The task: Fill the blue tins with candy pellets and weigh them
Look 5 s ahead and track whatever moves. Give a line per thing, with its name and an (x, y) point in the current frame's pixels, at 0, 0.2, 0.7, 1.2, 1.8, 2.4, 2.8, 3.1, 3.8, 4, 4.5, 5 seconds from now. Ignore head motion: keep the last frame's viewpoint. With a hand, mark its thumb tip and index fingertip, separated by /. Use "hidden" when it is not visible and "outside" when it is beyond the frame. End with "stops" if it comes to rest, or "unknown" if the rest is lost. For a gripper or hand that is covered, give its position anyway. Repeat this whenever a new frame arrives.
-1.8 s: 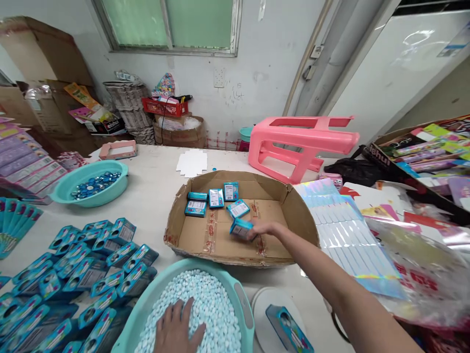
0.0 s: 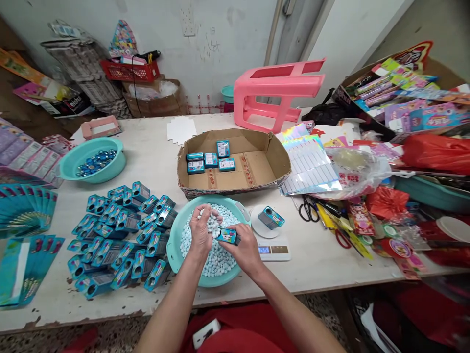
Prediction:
blue candy tin: (228, 236) (226, 236) (223, 234) (226, 233) (244, 234) (236, 237) (222, 243) (221, 239) (222, 239) (221, 238) (222, 240) (279, 273)
left hand: (210, 208)/(209, 209) (212, 206)/(212, 213) (205, 204)/(209, 215) (211, 205)/(214, 212) (221, 213)/(218, 214) (214, 224)/(211, 228) (205, 212)/(204, 215) (207, 208)/(205, 215) (208, 207)/(207, 214) (207, 206)/(209, 215) (209, 206)/(208, 214) (221, 219)/(217, 225)
right hand: (222, 241)/(227, 229) (221, 240)/(225, 229) (217, 241)/(221, 229) (219, 237)/(224, 226) (237, 239)/(245, 225) (232, 240)/(238, 230) (219, 247)/(222, 235) (219, 244)/(223, 233) (217, 242)/(222, 231) (218, 244)/(222, 232) (218, 249)/(226, 235) (274, 280)/(280, 269)

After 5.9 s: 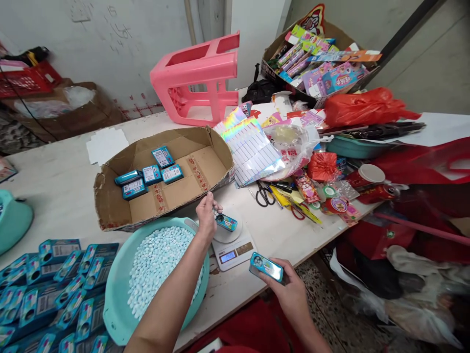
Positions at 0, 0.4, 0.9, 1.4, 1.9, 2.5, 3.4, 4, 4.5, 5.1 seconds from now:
blue candy tin: (267, 268) (266, 267) (267, 266) (263, 267) (265, 269) (266, 266) (268, 266) (267, 264) (265, 267) (266, 250)
left hand: (210, 194)/(214, 206) (212, 195)/(215, 206) (186, 209)/(188, 219) (176, 262)/(179, 261) (223, 221)/(222, 217) (168, 250)/(167, 249) (217, 220)/(224, 216) (175, 259)/(174, 256) (170, 267)/(173, 266) (222, 226)/(221, 217)
right hand: (263, 274)/(269, 263) (264, 272)/(269, 262) (264, 273)/(270, 263) (256, 283)/(263, 269) (263, 279)/(270, 269) (261, 278)/(268, 267) (270, 279)/(276, 267) (261, 281)/(268, 267) (259, 282)/(267, 270) (249, 261)/(258, 249)

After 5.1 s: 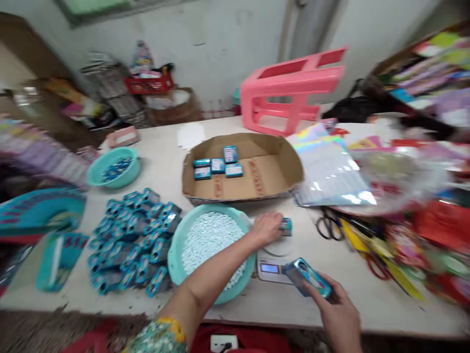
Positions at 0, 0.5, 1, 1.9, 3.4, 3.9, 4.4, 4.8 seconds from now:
blue candy tin: (307, 278) (295, 256) (281, 228) stops
blue candy tin: (283, 227) (127, 274) (109, 346) hidden hidden hidden hidden hidden
large bunch of blue tins: (121, 240) (121, 240) (121, 240) (116, 243) (110, 243) (112, 239) (103, 230) (103, 230)
left hand: (280, 229)/(280, 220) (119, 282)/(113, 274) outside (71, 299)/(60, 290) (97, 286)/(74, 270) (90, 284)/(61, 272) (81, 285)/(50, 274) (167, 211)/(169, 204)

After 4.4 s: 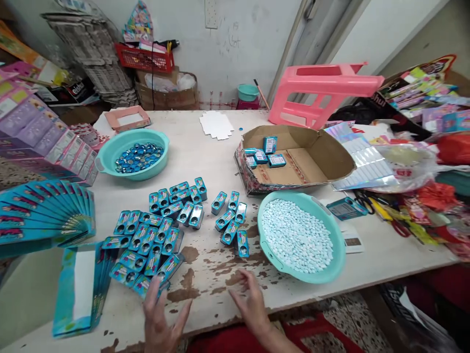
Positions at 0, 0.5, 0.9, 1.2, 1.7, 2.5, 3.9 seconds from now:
small bunch of blue tins: (232, 221) (233, 223) (218, 220) (212, 219) (203, 216) (197, 209) (197, 209)
left hand: (187, 295)/(167, 285) (247, 199)/(239, 192) (231, 193)/(226, 193) (224, 191)/(220, 191) (225, 190)/(221, 185) (342, 245)/(334, 238) (304, 218)/(308, 225)
right hand: (229, 287)/(235, 267) (229, 253)/(250, 217) (216, 247)/(234, 210) (212, 246)/(228, 208) (195, 244)/(223, 214) (381, 288)/(367, 274) (375, 206)/(371, 202)

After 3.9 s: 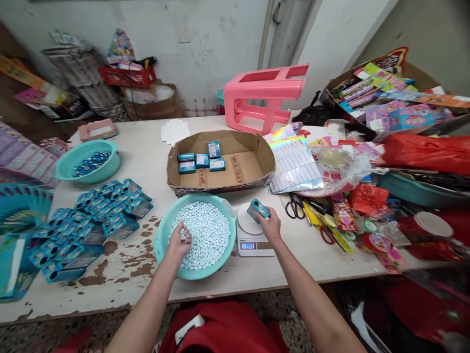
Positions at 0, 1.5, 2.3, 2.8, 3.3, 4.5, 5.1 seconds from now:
blue candy tin: (186, 157) (186, 157) (187, 156) (191, 163) (199, 175) (282, 270) (291, 271)
left hand: (184, 219)/(183, 225) (190, 179)/(188, 172) (189, 164)/(191, 155) unknown
right hand: (255, 210)/(262, 206) (253, 209)/(258, 205) (257, 228)/(265, 220) (262, 264)/(266, 258) (248, 247)/(255, 233) (278, 270)/(280, 264) (289, 268)/(290, 263)

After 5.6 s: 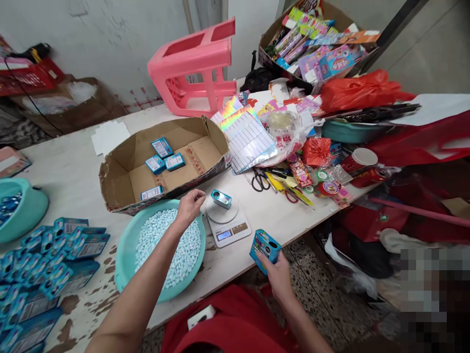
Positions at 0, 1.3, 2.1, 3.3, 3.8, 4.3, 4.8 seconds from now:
blue candy tin: (265, 251) (264, 253) (263, 259) (198, 254) (194, 260) (179, 251) (166, 252)
handful of pale blue candy pellets: hidden hidden hidden hidden (163, 245) (142, 254) (135, 250)
left hand: (204, 198)/(206, 197) (184, 223)/(185, 221) (221, 204)/(223, 197) (155, 249)/(147, 245) (171, 237)/(167, 239) (138, 240)/(143, 242) (122, 235)/(133, 239)
right hand: (259, 253)/(263, 246) (259, 253)/(262, 247) (257, 259)/(261, 251) (212, 226)/(187, 231) (188, 265)/(194, 235) (174, 254)/(181, 238) (166, 256)/(164, 246)

